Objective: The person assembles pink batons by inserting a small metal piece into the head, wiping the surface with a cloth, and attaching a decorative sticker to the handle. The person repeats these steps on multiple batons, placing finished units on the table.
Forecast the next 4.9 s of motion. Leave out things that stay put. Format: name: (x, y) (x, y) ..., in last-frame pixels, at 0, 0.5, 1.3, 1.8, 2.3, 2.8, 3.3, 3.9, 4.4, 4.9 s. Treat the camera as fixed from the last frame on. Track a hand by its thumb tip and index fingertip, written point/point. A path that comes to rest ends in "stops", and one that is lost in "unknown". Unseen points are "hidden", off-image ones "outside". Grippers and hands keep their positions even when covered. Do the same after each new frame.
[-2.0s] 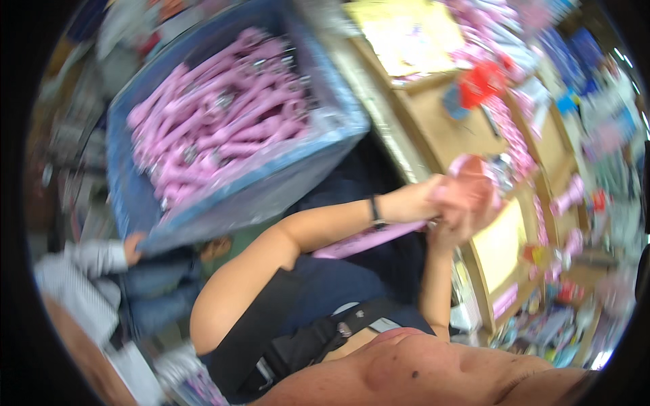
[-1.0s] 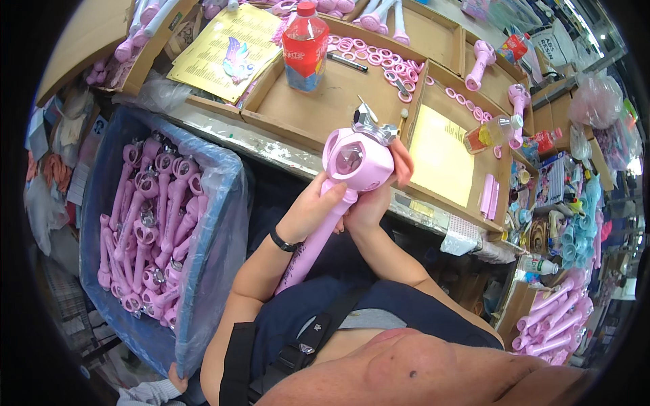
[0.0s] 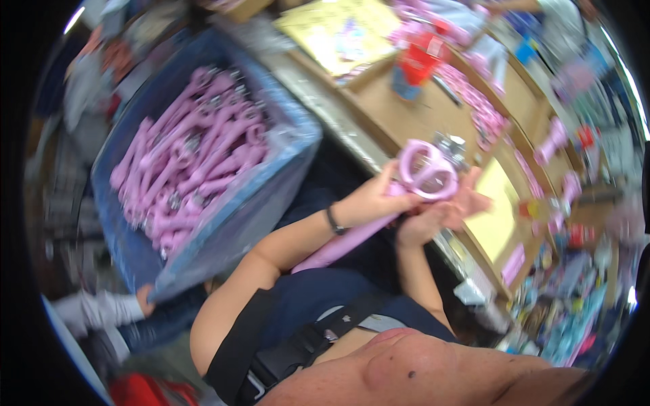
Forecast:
pink toy wand with silver crown: (391, 201) (385, 209) (390, 216) (373, 214) (373, 213) (377, 206) (377, 190) (372, 158) (378, 163) (377, 164)
salmon wiping cloth: (469, 201) (475, 158) (456, 223) (452, 207) (448, 210) (452, 186) (446, 197) (436, 134) stops
left hand: (417, 198)/(411, 162) (419, 189)/(414, 164) (393, 185)/(410, 179) (373, 181)/(408, 196) (374, 190)/(401, 190) (392, 204)/(386, 147) (392, 208)/(382, 141) (369, 138)/(374, 117) (391, 175)/(387, 139) (388, 180)/(390, 149)
right hand: (456, 201)/(466, 169) (458, 176)/(461, 137) (451, 200)/(440, 183) (444, 193)/(431, 178) (431, 193)/(426, 177) (446, 192)/(419, 172) (449, 189)/(429, 169) (353, 239)/(367, 208) (355, 239)/(373, 214) (386, 209)/(396, 183)

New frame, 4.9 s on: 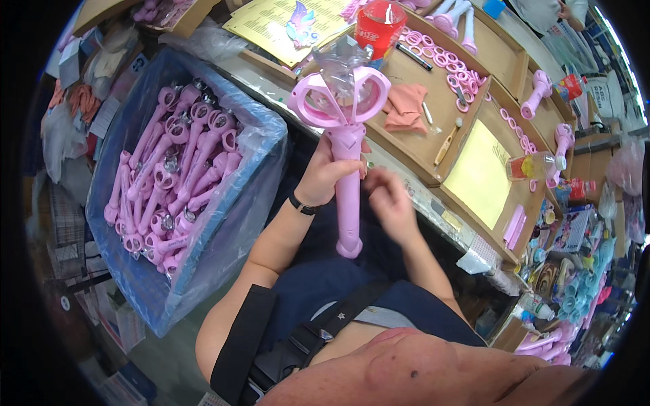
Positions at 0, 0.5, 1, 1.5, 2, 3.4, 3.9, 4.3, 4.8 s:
pink toy wand with silver crown: (346, 150) (345, 145) (346, 143) (323, 147) (325, 153) (332, 169) (332, 185) (333, 180) (327, 170)
small white-handled metal tool: (427, 113) (427, 113) (427, 113) (427, 113) (427, 113) (379, 159) (374, 178) (372, 173) (368, 160)
left hand: (359, 165)/(358, 132) (344, 151)/(353, 124) (356, 147)/(362, 130) (278, 122)/(336, 97) (273, 121)/(343, 108) (358, 149)/(343, 118) (361, 176)/(339, 125) (358, 163)/(341, 125) (309, 122)/(344, 140)
right hand: (366, 194)/(372, 165) (357, 183)/(366, 151) (337, 224)/(345, 204) (337, 230)/(338, 210) (438, 116)/(445, 114) (387, 171)/(385, 160) (381, 176)/(367, 189) (377, 177)/(378, 178) (377, 168)/(381, 162)

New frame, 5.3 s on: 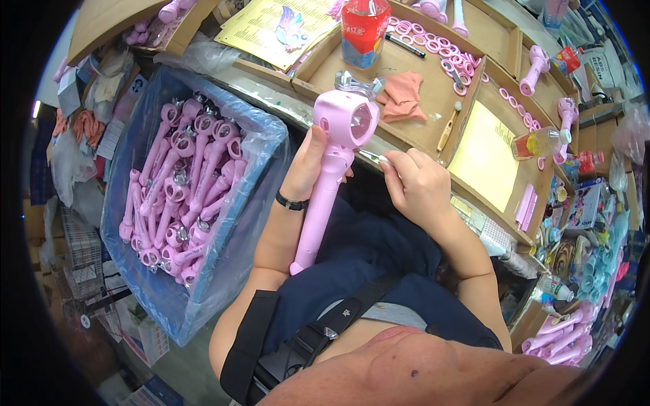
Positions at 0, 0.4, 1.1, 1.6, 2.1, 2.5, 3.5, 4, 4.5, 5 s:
pink toy wand with silver crown: (333, 167) (338, 171) (343, 174) (340, 172) (340, 173) (344, 175) (353, 133) (347, 140) (333, 150) (346, 136)
small white-handled metal tool: (378, 158) (373, 158) (376, 159) (370, 158) (371, 159) (379, 165) (382, 207) (382, 212) (387, 207) (390, 203)
left hand: (311, 124)/(348, 139) (314, 127)/(349, 138) (327, 134)/(337, 116) (323, 133)/(335, 116) (322, 135)/(336, 119) (330, 140)/(340, 118) (356, 132)/(360, 111) (359, 145)/(353, 111) (269, 117)/(312, 84) (318, 103)/(291, 80)
right hand: (386, 167)/(392, 163) (383, 168)/(388, 164) (383, 165)/(379, 169) (380, 164)/(374, 166) (376, 170)/(374, 172) (380, 171)/(372, 184) (351, 213)/(375, 204) (351, 223)/(373, 211) (360, 235)/(378, 216) (372, 214)/(389, 200)

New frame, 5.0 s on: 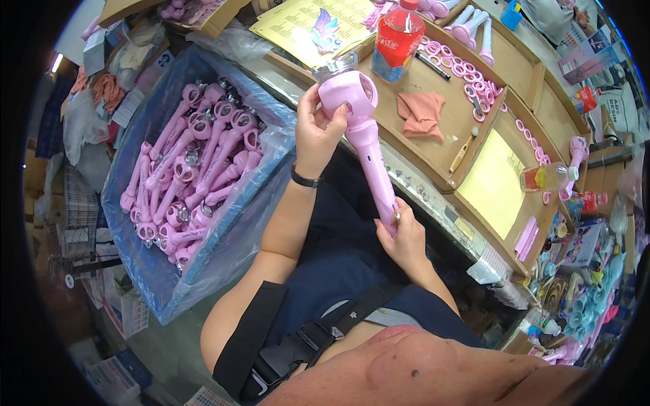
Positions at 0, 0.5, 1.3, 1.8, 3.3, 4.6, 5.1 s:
pink toy wand with silver crown: (366, 144) (341, 135) (310, 138) (308, 144) (286, 103) (287, 106) (274, 106)
salmon wiping cloth: (420, 115) (420, 115) (420, 115) (420, 115) (420, 115) (443, 82) (426, 74)
small white-handled metal tool: (397, 215) (396, 212) (423, 250) (420, 246) (447, 146) (444, 141) (444, 141)
red-labelled plastic bottle: (397, 43) (397, 43) (397, 43) (397, 43) (397, 43) (397, 43) (370, 36)
left hand: (344, 108)/(321, 81) (299, 124)/(346, 95) (250, 110)/(300, 84) (248, 124)/(298, 87) (285, 140)/(316, 101) (307, 162)/(316, 129) (300, 163)/(306, 131)
right hand: (378, 223)/(396, 212) (368, 225)/(392, 209) (371, 237)/(405, 238) (368, 235)/(402, 236) (438, 156)/(441, 154) (478, 45)/(467, 46) (407, 2)/outside

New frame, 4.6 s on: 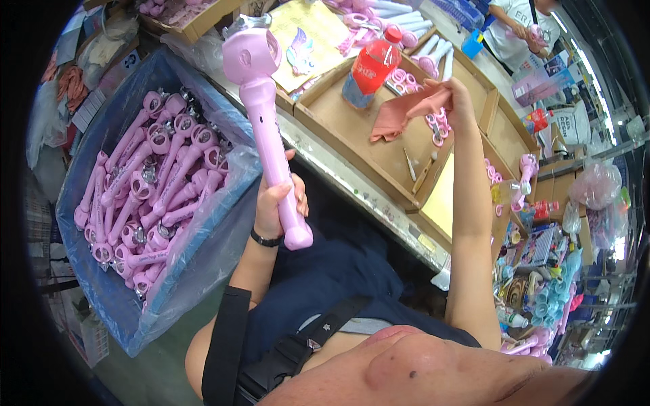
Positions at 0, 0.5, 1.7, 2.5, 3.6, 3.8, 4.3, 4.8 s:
pink toy wand with silver crown: (265, 127) (252, 126) (255, 129) (294, 136) (335, 149) (337, 151) (334, 149) (340, 151)
salmon wiping cloth: (408, 110) (396, 103) (396, 110) (327, 243) (333, 275) (336, 275) (348, 250) (340, 264)
red-labelled plastic bottle: (372, 69) (371, 69) (387, 72) (373, 73) stops
left hand: (285, 185)/(291, 152) (278, 186)/(281, 153) (274, 185)/(279, 154) (297, 177)/(321, 148) (336, 192)/(352, 167) (347, 194)/(349, 173) stops
right hand: (447, 78)/(435, 78) (390, 33)/(400, 29) (421, 45)/(432, 40) (326, 242)/(308, 232) (335, 255)/(319, 250) (340, 257)/(324, 255) (342, 258)/(325, 256) (343, 252)/(328, 248)

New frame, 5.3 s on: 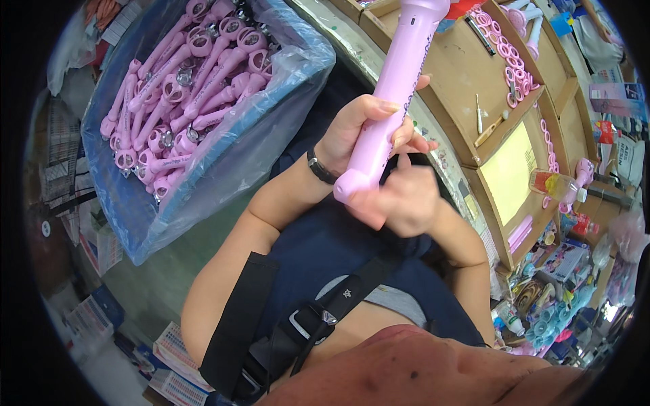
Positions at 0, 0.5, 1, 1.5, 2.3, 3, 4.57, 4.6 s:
pink toy wand with silver crown: (404, 61) (411, 40) (409, 53) (394, 37) (354, 81) (386, 98) (372, 90) (368, 89)
salmon wiping cloth: (368, 210) (396, 181) (396, 180) (369, 182) (458, 38) stops
clear bottle of yellow liquid: (556, 186) (556, 186) (556, 186) (556, 186) (556, 186) (559, 175) (528, 122) (528, 122)
left hand: (385, 101)/(427, 82) (422, 91)/(412, 59) (422, 87)/(414, 73) (403, 92)/(374, 38) (366, 140)/(369, 99) (394, 131)/(395, 105) (379, 99)/(385, 72) (368, 93)/(379, 64)
right hand: (373, 201)/(355, 196) (395, 181)/(389, 162) (388, 188)/(383, 174) (382, 179)/(370, 168) (447, 104)/(451, 99) (556, 166)/(572, 174) (537, 163)/(529, 161) (540, 166)/(532, 161)

